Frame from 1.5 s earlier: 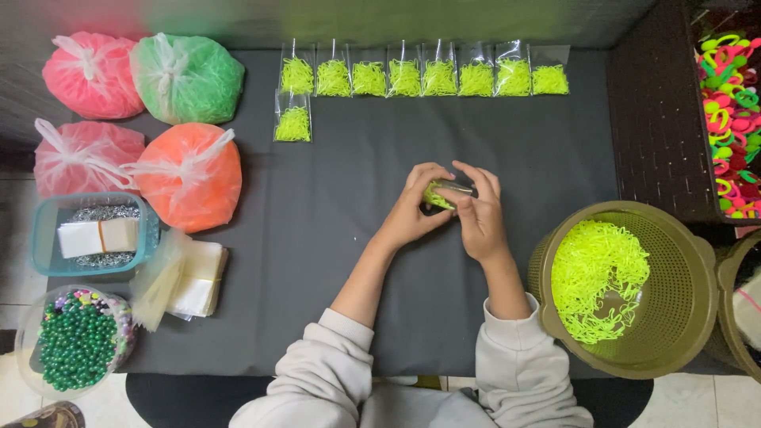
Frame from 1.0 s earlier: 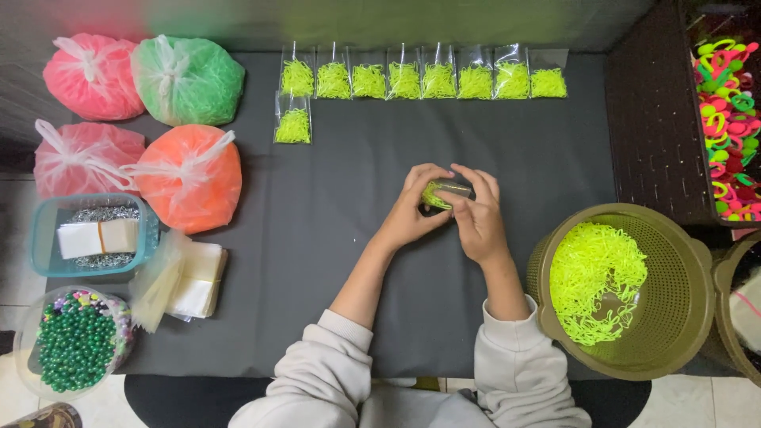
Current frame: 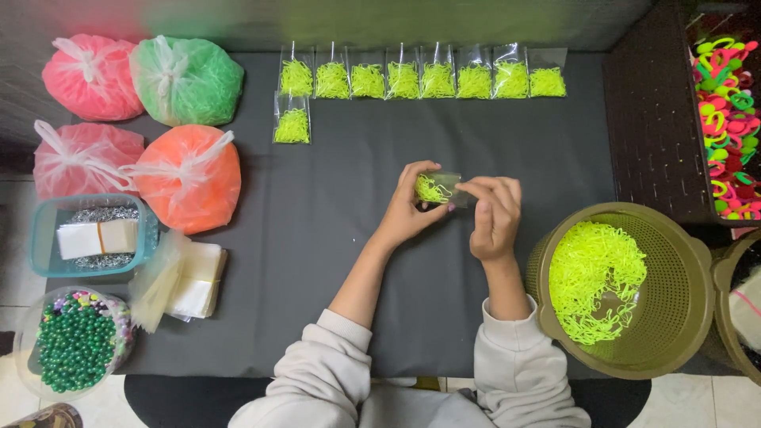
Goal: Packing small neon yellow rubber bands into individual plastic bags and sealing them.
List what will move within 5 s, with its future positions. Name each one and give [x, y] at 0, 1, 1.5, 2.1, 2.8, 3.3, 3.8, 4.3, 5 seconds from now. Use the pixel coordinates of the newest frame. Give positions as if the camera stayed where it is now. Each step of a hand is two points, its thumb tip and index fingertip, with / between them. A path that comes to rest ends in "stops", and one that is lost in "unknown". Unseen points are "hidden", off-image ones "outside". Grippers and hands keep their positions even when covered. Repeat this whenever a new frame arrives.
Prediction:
small clear plastic bag of neon yellow rubber bands: [436, 189] [440, 194] [438, 194] [420, 177] [419, 177] [419, 176] [419, 176] [422, 178] [434, 183]
small bunch of neon yellow rubber bands: hidden hidden hidden hidden [584, 303] [620, 286] [638, 276] [478, 192] [450, 183]
left hand: [449, 206]/[438, 169] [454, 211]/[443, 179] [450, 210]/[444, 176] [442, 192]/[418, 156] [439, 191]/[417, 157] [439, 191]/[417, 158] [439, 192]/[419, 159] [446, 194]/[425, 156] [450, 203]/[439, 163]
right hand: [487, 201]/[456, 187] [461, 212]/[443, 187] [480, 211]/[449, 196] [477, 224]/[479, 203] [575, 302]/[583, 293] [609, 290]/[628, 279] [645, 281]/[654, 277] [489, 190]/[496, 184] [461, 183]/[464, 176]

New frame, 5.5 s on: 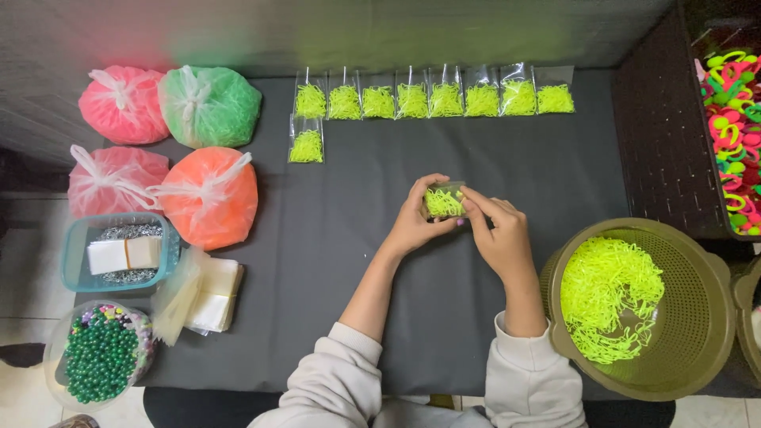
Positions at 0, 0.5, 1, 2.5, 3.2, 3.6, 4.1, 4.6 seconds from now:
small clear plastic bag of neon yellow rubber bands: [442, 201] [444, 201] [445, 202] [421, 184] [443, 202] [441, 203] [443, 207] [443, 210]
left hand: [458, 222]/[446, 180] [459, 223]/[444, 180] [458, 224]/[445, 181] [443, 199]/[414, 166] [457, 222]/[446, 183] [456, 222]/[449, 183] [458, 226]/[454, 185] [463, 229]/[456, 190]
right hand: [469, 201]/[462, 190] [494, 201]/[474, 187] [480, 219]/[465, 193] [455, 203]/[456, 203] [475, 204]/[458, 211] [479, 208]/[457, 209] [456, 215]/[438, 209] [451, 215]/[438, 214]

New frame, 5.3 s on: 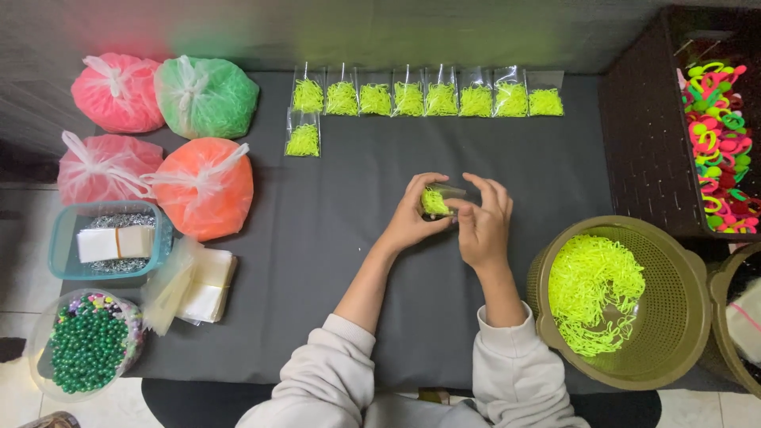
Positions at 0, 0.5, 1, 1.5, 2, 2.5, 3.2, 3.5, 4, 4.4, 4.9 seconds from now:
olive plastic colander basket of neon yellow rubber bands: [622, 302] [622, 302] [622, 302] [622, 302] [622, 302] [625, 327] [620, 309] stops
small bunch of neon yellow rubber bands: hidden hidden hidden hidden hidden hidden hidden hidden [622, 309] [625, 306] [632, 287]
left hand: [452, 220]/[446, 180] [452, 220]/[445, 178] [451, 220]/[446, 180] [453, 222]/[446, 180] [451, 211]/[431, 170] [443, 206]/[427, 171] stops
right hand: [464, 207]/[444, 206] [480, 203]/[452, 200] [463, 204]/[444, 213] [464, 204]/[443, 209] [500, 205]/[477, 186] [594, 291]/[605, 277] [553, 362]/[578, 332] [559, 333]/[584, 290] [612, 318]/[630, 295] [632, 314]/[636, 290] [647, 302]/[651, 282]

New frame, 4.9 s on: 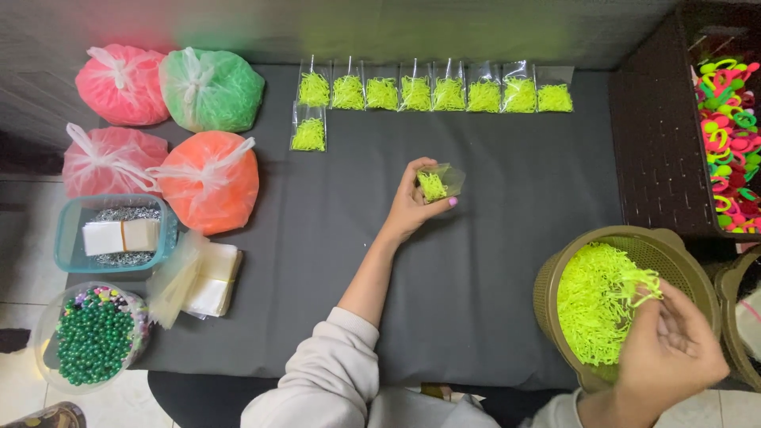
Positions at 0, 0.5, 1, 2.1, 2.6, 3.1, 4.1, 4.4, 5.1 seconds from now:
small clear plastic bag of neon yellow rubber bands: [438, 183] [439, 183] [444, 192] [452, 199] [453, 201] [449, 192] [451, 198] [453, 197] [454, 203]
small bunch of neon yellow rubber bands: [641, 284] [486, 234] [477, 194] [467, 202] [469, 201] [462, 192] hidden hidden hidden
left hand: [452, 201]/[436, 166] [454, 202]/[433, 163] [462, 214]/[448, 173] [463, 223]/[455, 180] [464, 225]/[457, 183] [463, 215]/[448, 171] [466, 221]/[453, 179] [466, 222]/[454, 173] [464, 228]/[456, 180]
right hand: [656, 300]/[661, 279] [496, 241]/[500, 223] [484, 193]/[492, 187] [480, 195]/[480, 190] [481, 193]/[476, 192] [500, 198]/[496, 194] [475, 195]/[477, 194] [488, 198]/[475, 205] [484, 210]/[464, 203]

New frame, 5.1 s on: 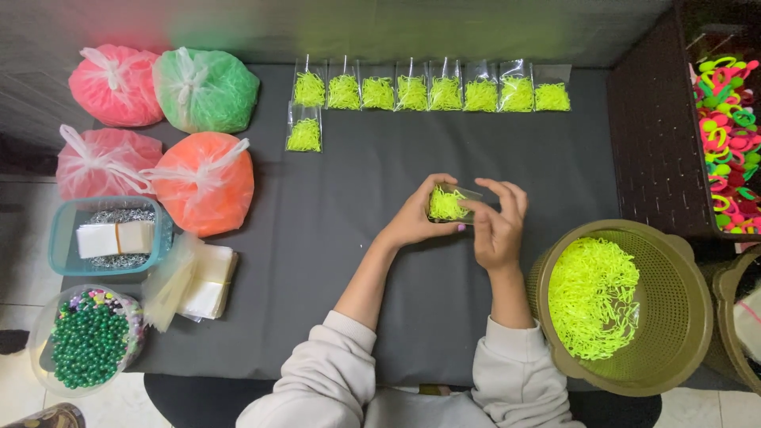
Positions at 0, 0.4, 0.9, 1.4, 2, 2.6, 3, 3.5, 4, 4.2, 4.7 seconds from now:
right hand: [480, 212]/[459, 205] [475, 214]/[454, 194] [472, 212]/[452, 198] [503, 211]/[470, 207] [472, 211]/[454, 198] [494, 210]/[471, 203] [485, 215]/[467, 202] [487, 210]/[460, 200] [498, 211]/[465, 207] [495, 206]/[464, 202] [501, 208]/[467, 212]

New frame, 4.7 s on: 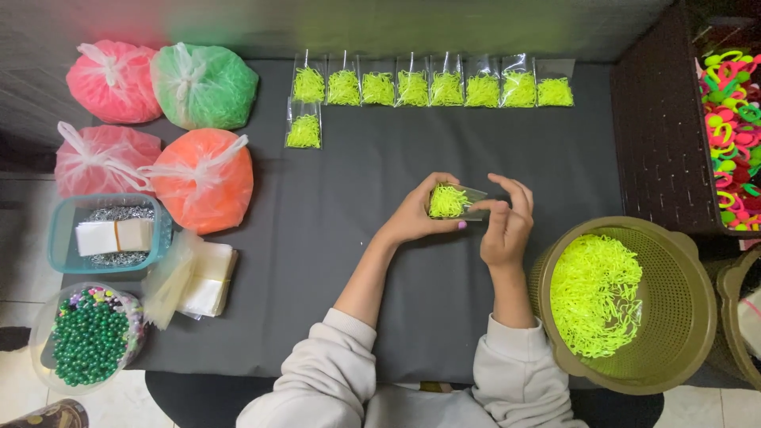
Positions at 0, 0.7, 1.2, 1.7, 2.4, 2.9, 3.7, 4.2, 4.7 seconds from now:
right hand: [503, 204]/[468, 209] [475, 207]/[454, 195] [491, 206]/[455, 206] [476, 211]/[450, 198] [502, 206]/[462, 210] [490, 206]/[458, 198] [497, 204]/[460, 195] [506, 203]/[463, 193] [510, 204]/[469, 195]

